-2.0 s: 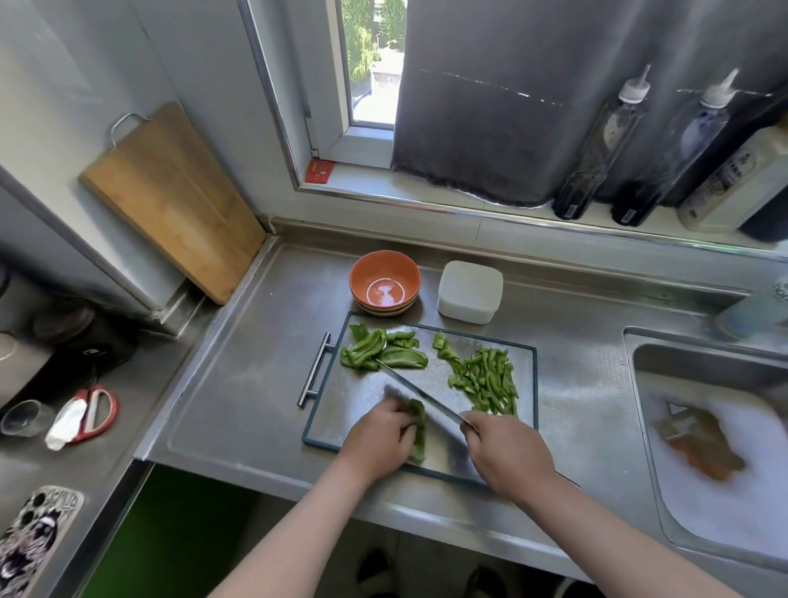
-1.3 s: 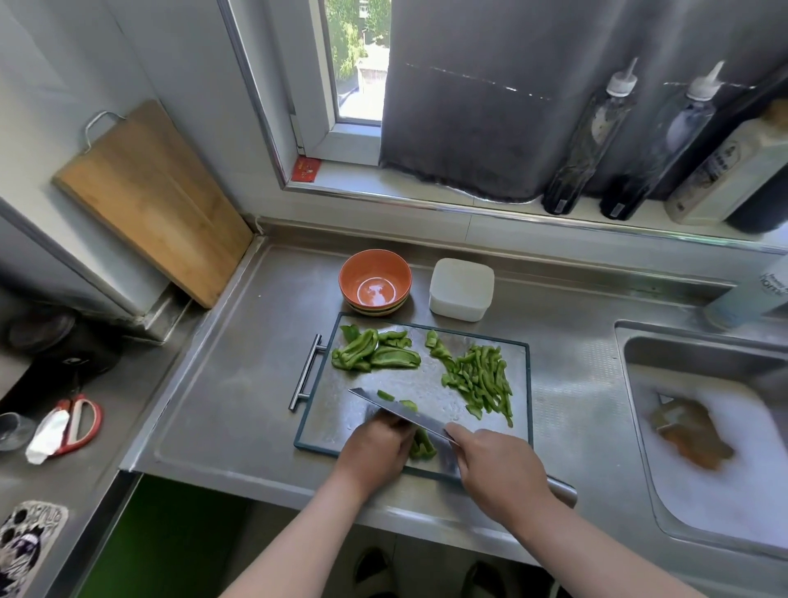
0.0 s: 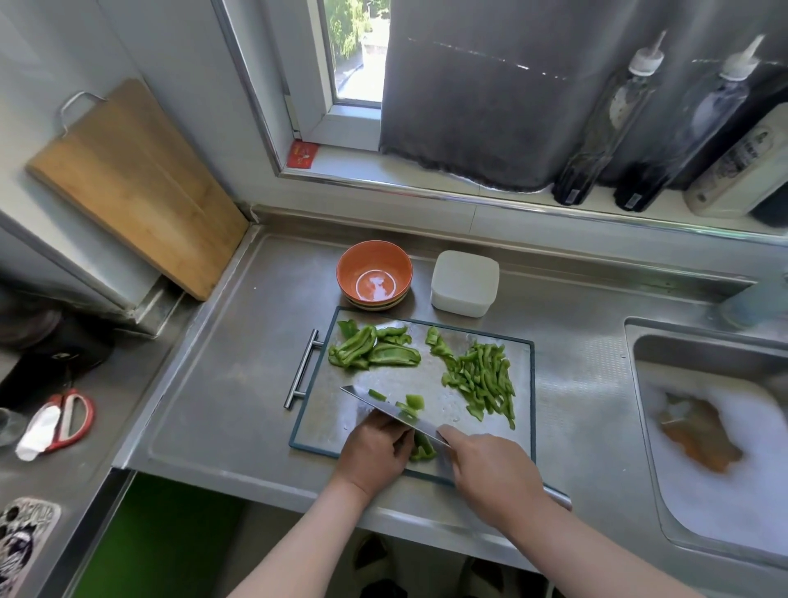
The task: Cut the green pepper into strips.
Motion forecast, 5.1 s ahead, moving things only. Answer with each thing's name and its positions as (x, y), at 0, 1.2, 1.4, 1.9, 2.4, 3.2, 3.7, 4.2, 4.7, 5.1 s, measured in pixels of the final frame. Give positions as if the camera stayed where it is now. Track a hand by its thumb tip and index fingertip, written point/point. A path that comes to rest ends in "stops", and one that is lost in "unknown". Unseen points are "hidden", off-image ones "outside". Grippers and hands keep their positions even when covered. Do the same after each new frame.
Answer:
steel kitchen knife: (406, 418) (406, 402) (410, 414) (414, 419) (384, 397) (439, 372) (415, 405) (417, 411) (397, 394) (442, 376)
green pepper piece: (420, 441) (419, 440) (419, 442) (420, 443) (417, 435) (419, 403) (412, 421) (410, 422) (408, 423) (423, 414)
left hand: (410, 434)/(415, 421) (407, 431)/(413, 428) (407, 430)/(415, 425) (408, 430)/(415, 421) (418, 439)/(415, 428) (413, 414)/(414, 414) (402, 436)/(402, 436) (399, 433)/(401, 431) (404, 428)/(403, 431) (413, 407)/(419, 403)
right hand: (450, 443)/(445, 441) (451, 426)/(449, 441) (449, 434)/(441, 433) (461, 442)/(451, 444) (432, 423)/(430, 432) (472, 402)/(481, 430) (456, 431)/(469, 456) (456, 443)/(459, 465) (429, 421)/(434, 445) (472, 406)/(477, 434)

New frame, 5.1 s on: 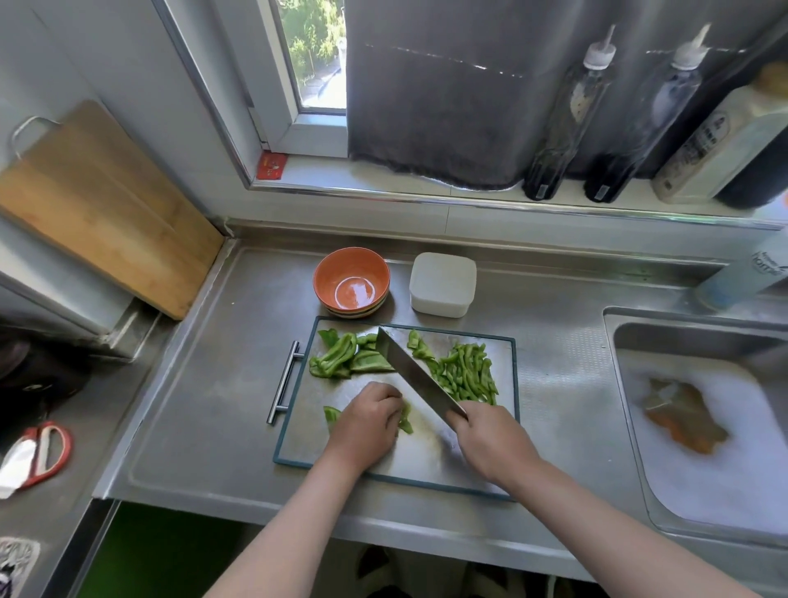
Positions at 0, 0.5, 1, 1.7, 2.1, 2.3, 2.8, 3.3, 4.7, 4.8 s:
steel kitchen knife: (421, 381) (411, 398) (402, 397) (414, 402) (416, 407) (400, 396) (452, 399) (439, 428) (422, 399) (424, 401)
left hand: (396, 414)/(402, 408) (403, 420)/(400, 424) (408, 420)/(409, 420) (406, 420)/(407, 420) (406, 418)/(408, 419) (407, 416)/(407, 419) (340, 349)/(345, 347) (451, 399)/(448, 399) (406, 423)/(408, 417) (403, 421)/(406, 412)
right hand: (452, 409)/(458, 437) (451, 424)/(455, 446) (451, 434)/(443, 443) (458, 430)/(462, 452) (457, 431)/(457, 451) (445, 422)/(444, 439) (478, 406)/(475, 417) (514, 450)/(495, 439) (462, 428)/(470, 455) (463, 428)/(470, 455)

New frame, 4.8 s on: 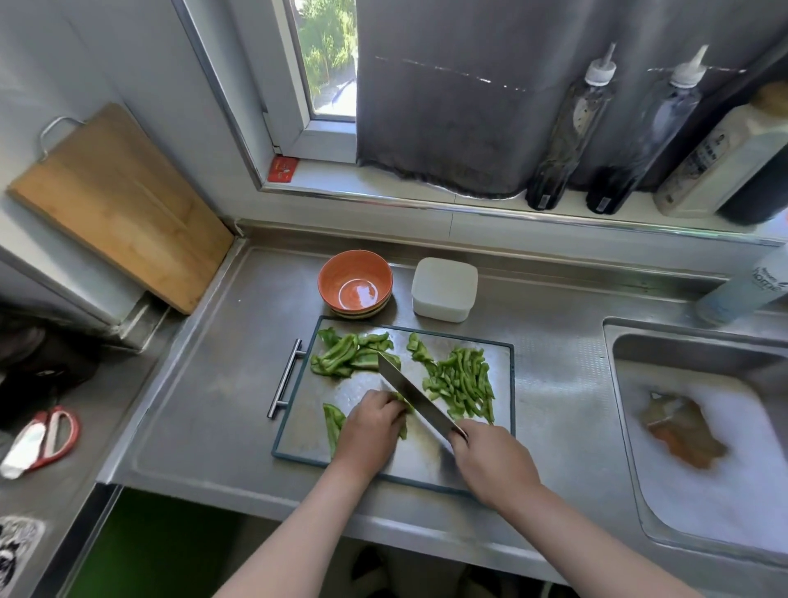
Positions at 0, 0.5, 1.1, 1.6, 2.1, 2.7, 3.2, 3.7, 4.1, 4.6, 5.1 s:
steel kitchen knife: (420, 401) (423, 406) (433, 408) (429, 408) (429, 404) (414, 413) (416, 412) (410, 409) (421, 401) (438, 380) (450, 365)
green pepper piece: (403, 429) (410, 416) (410, 413) (412, 411) (407, 417) (404, 428) (405, 431) (404, 432) (404, 430) (400, 427) hidden
left hand: (400, 421)/(402, 412) (409, 428)/(405, 422) (406, 420)/(405, 414) (413, 425)/(413, 419) (401, 422)/(407, 419) (398, 427)/(403, 426) (397, 426)/(404, 427) (400, 426)/(404, 426) (408, 413)/(409, 416) (377, 433)/(385, 413) (393, 395)/(392, 381)
right hand: (457, 429)/(463, 456) (463, 430)/(467, 457) (474, 432)/(470, 449) (469, 434)/(462, 448) (469, 434)/(472, 458) (460, 438)/(467, 464) (461, 436)/(462, 457) (452, 437)/(454, 457) (459, 425)/(467, 449) (473, 402)/(484, 428) (487, 391)/(499, 420)

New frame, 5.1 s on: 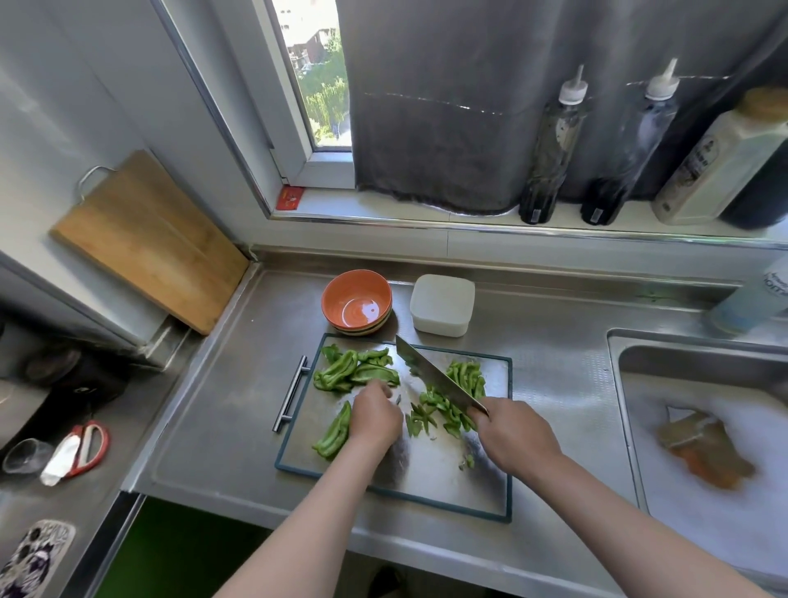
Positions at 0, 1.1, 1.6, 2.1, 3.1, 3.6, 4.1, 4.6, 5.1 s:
steel kitchen knife: (438, 379) (350, 416) (351, 427) (346, 426) (344, 421) (334, 406) (343, 428) (355, 426) (328, 401)
green pepper piece: (334, 433) (323, 439) (335, 453) (341, 436) (341, 439) (341, 441) (337, 446) (339, 438) (338, 439)
left hand: (389, 409)/(389, 395) (349, 464)/(351, 432) (354, 467)/(357, 439) (363, 452)/(359, 443) (357, 453)/(353, 442) (361, 456)/(350, 446) (359, 457)/(361, 432) (358, 451)/(354, 444) (358, 451)/(355, 444)
right hand: (476, 404)/(486, 433) (387, 442)/(391, 467) (393, 455)/(393, 479) (389, 446)/(392, 458) (393, 445)/(388, 454) (377, 432)/(375, 442) (389, 453)/(386, 459) (406, 456)/(400, 464) (366, 425)/(368, 441)

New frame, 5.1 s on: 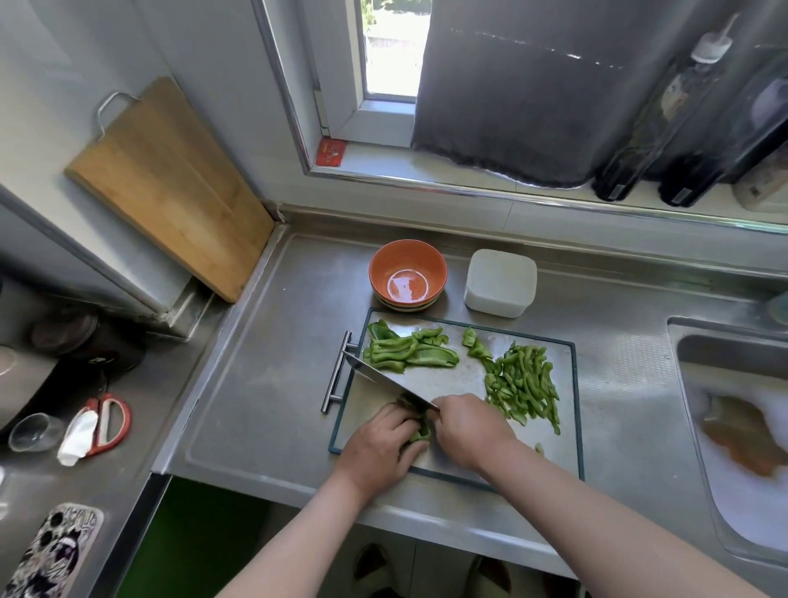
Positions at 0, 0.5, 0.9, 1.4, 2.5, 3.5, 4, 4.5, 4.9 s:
steel kitchen knife: (392, 383) (428, 419) (405, 400) (402, 403) (397, 398) (397, 394) (414, 425) (391, 403) (401, 420)
right hand: (436, 411)/(438, 427) (482, 450)/(477, 459) (458, 429)/(457, 441) (448, 425)/(451, 440) (441, 421)/(448, 441) (436, 421)/(444, 441) (474, 450)/(478, 469) (440, 432)/(442, 448) (455, 449)/(468, 473)

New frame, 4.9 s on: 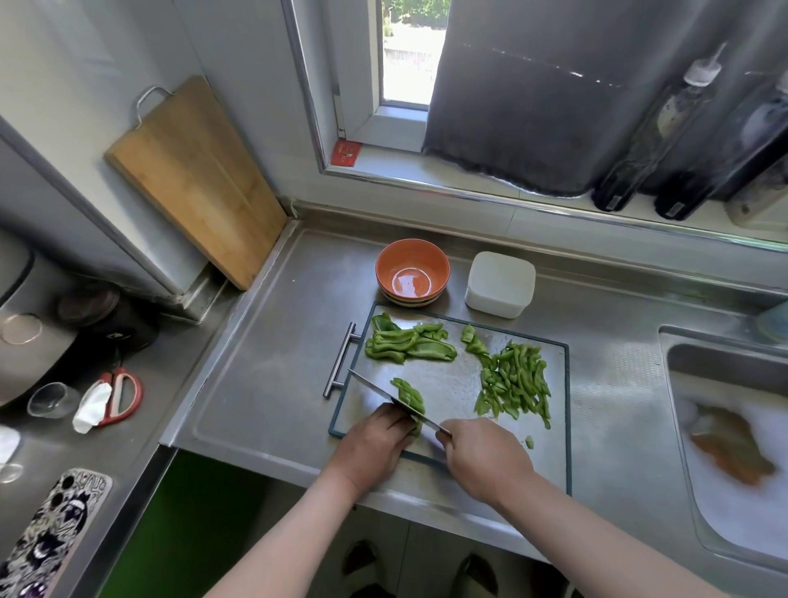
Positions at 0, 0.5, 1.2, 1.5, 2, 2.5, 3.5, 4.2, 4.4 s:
steel kitchen knife: (400, 403) (399, 401) (411, 413) (406, 408) (384, 391) (403, 412) (404, 411) (395, 405) (409, 416)
right hand: (449, 433)/(461, 455) (450, 439)/(445, 455) (460, 444)/(470, 468) (452, 440)/(455, 461) (426, 419)/(429, 436) (453, 442)/(453, 463) (452, 443)/(453, 464) (439, 436)/(452, 461) (454, 447)/(464, 474)

